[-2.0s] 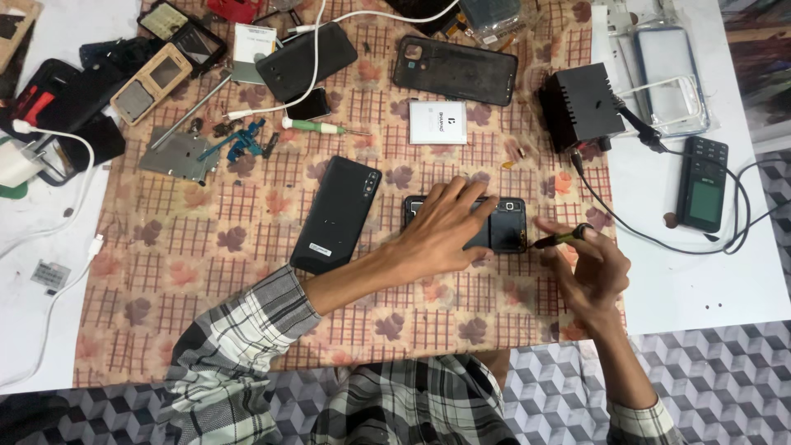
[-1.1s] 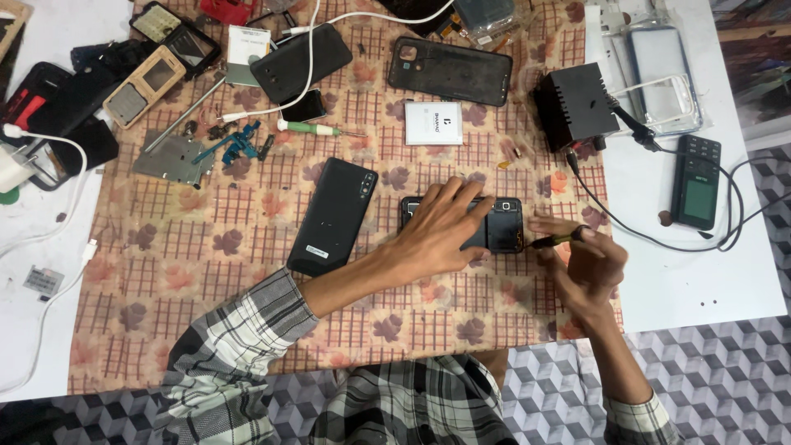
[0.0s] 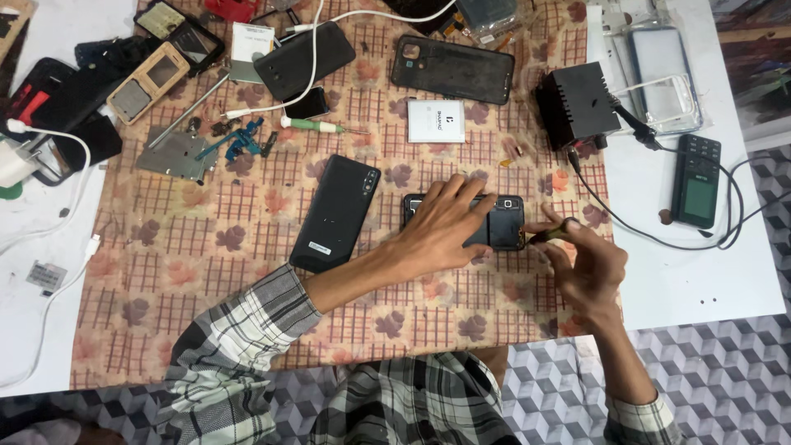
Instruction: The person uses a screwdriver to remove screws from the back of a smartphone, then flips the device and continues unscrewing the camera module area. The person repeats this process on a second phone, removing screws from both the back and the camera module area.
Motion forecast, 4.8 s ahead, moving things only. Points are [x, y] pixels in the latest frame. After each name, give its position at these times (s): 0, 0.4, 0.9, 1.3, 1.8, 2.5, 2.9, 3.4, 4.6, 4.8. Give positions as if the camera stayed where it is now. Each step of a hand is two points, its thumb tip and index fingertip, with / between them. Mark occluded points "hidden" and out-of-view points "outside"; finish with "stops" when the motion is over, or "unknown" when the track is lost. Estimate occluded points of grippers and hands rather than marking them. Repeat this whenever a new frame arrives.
yellow and black screwdriver: [548, 234] [547, 234] [577, 228] [544, 230] [535, 232] [522, 237] stops
right hand: [536, 251]/[567, 222] [533, 254]/[566, 224] [550, 234]/[619, 209] [517, 243]/[569, 215] [513, 246]/[561, 221] [504, 250]/[529, 230] [512, 247]/[535, 221] [503, 252]/[531, 227] [499, 246]/[537, 218] [505, 253]/[533, 227]

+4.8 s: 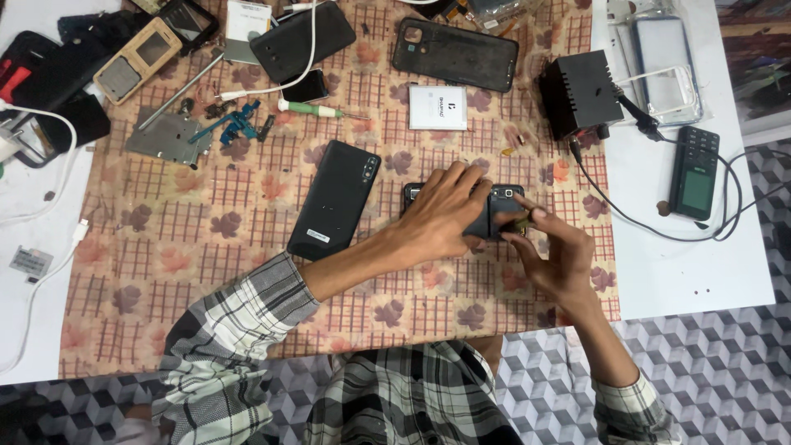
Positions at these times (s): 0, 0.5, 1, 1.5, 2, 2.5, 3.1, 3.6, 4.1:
yellow and black screwdriver: [518, 222] [517, 225] [512, 226] [598, 195] [583, 190] [562, 185] [534, 163] [461, 158] [461, 163]
left hand: [471, 249]/[481, 183] [471, 249]/[482, 183] [466, 247]/[480, 181] [469, 248]/[477, 183] [467, 251]/[475, 185] [466, 245]/[478, 175] [416, 254]/[427, 173] [413, 247]/[409, 180] [414, 245]/[412, 182]
right hand: [502, 243]/[532, 217] [497, 238]/[531, 212] [488, 237]/[526, 214] [571, 203]/[643, 186] [562, 201]/[626, 178] [542, 199]/[601, 161] [514, 182]/[569, 139] [453, 172]/[487, 130] [453, 177]/[488, 137]

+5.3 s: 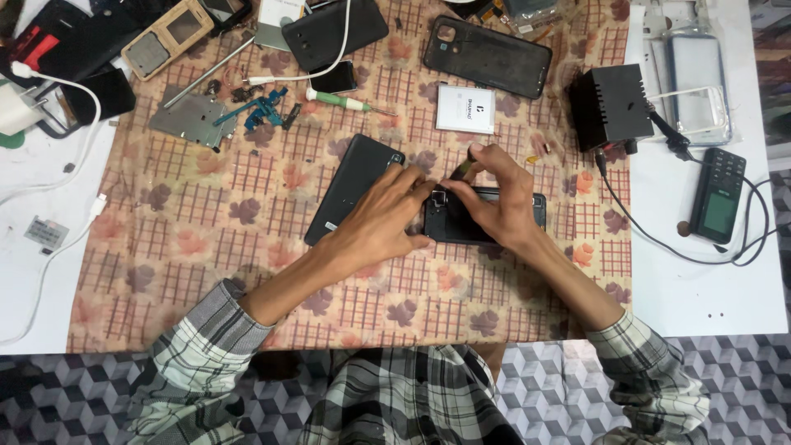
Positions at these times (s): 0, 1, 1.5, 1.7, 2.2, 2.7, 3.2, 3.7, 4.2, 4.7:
yellow and black screwdriver: [462, 168] [459, 164] [444, 169] [455, 172] [456, 170] [460, 166] [471, 185] [470, 189] [469, 190] [449, 201]
right hand: [442, 185]/[471, 145] [450, 183]/[467, 141] [443, 188]/[445, 160] [437, 179]/[457, 153] [440, 182]/[462, 149] [450, 180]/[474, 141] [457, 202]/[494, 163] [456, 206]/[489, 169] [454, 207]/[485, 172] [433, 215]/[460, 185]

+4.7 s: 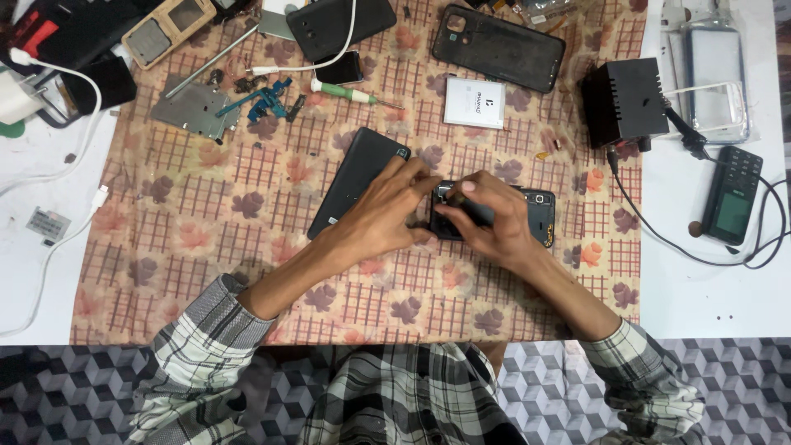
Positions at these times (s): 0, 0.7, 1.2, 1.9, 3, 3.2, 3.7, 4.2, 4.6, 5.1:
yellow and black screwdriver: [455, 197] [452, 197] [461, 188] [459, 189] [459, 195] [463, 188] [463, 213] [490, 191] [502, 178] [523, 168]
left hand: [427, 244]/[437, 181] [424, 244]/[438, 183] [425, 243]/[435, 180] [428, 247]/[440, 186] [429, 246]/[438, 180] [426, 251]/[439, 182] [428, 249]/[441, 184] [427, 246]/[440, 176] [431, 246]/[441, 176] [435, 224]/[435, 157]
right hand: [438, 210]/[467, 181] [443, 205]/[461, 177] [439, 200]/[469, 164] [456, 207]/[470, 179] [440, 210]/[468, 181] [452, 207]/[475, 170] [449, 230]/[489, 199] [472, 208]/[523, 180] [482, 189]/[537, 171] [502, 183]/[566, 161]

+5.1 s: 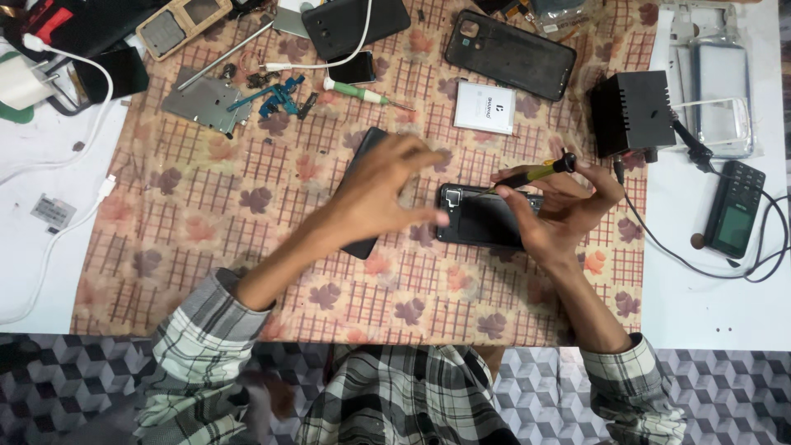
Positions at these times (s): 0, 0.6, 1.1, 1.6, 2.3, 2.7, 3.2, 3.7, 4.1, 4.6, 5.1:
yellow and black screwdriver: [529, 174] [482, 183] [400, 165] [388, 170] [583, 154] [617, 176] [585, 182] [582, 182] stops
left hand: [438, 227]/[440, 161] [379, 155]/[371, 151] [375, 146]/[367, 147] [376, 153]/[366, 151] [420, 174]/[412, 171] [473, 232]/[476, 186] [486, 257]/[495, 182] [488, 259]/[496, 189] stops
right hand: [507, 188]/[571, 169] [464, 197]/[518, 176] [391, 180]/[425, 149] [383, 185]/[409, 151] [557, 159]/[645, 144] [597, 175]/[676, 174] [569, 186]/[636, 182] [563, 186]/[629, 178] [562, 184]/[627, 174] [563, 187]/[628, 177] [559, 190]/[625, 184]

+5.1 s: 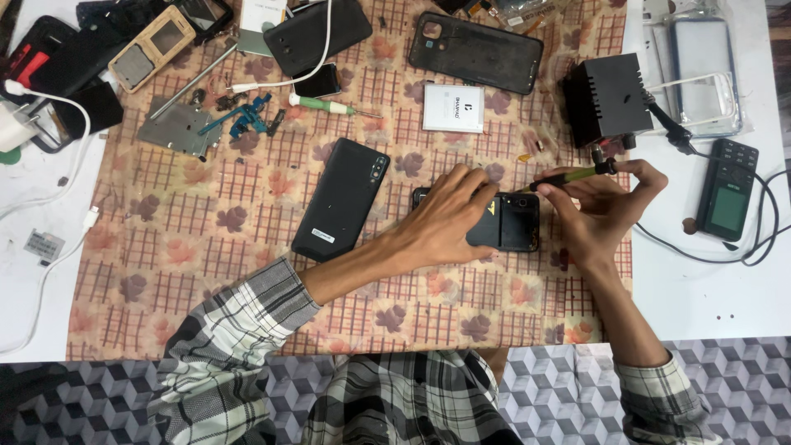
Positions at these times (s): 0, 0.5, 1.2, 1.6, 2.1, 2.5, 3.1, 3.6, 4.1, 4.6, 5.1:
yellow and black screwdriver: [569, 176] [549, 183] [547, 181] [543, 178] [547, 187] [550, 180] [537, 184] [551, 180] [551, 184] [545, 184] [549, 180]
right hand: [550, 182]/[615, 171] [528, 201]/[581, 181] [527, 198]/[575, 175] [528, 195]/[574, 168] [531, 196]/[573, 178] [535, 193]/[573, 164] [531, 197]/[559, 171] [540, 189]/[585, 164] [525, 196]/[581, 174] [521, 197]/[574, 174] [531, 198]/[576, 164]

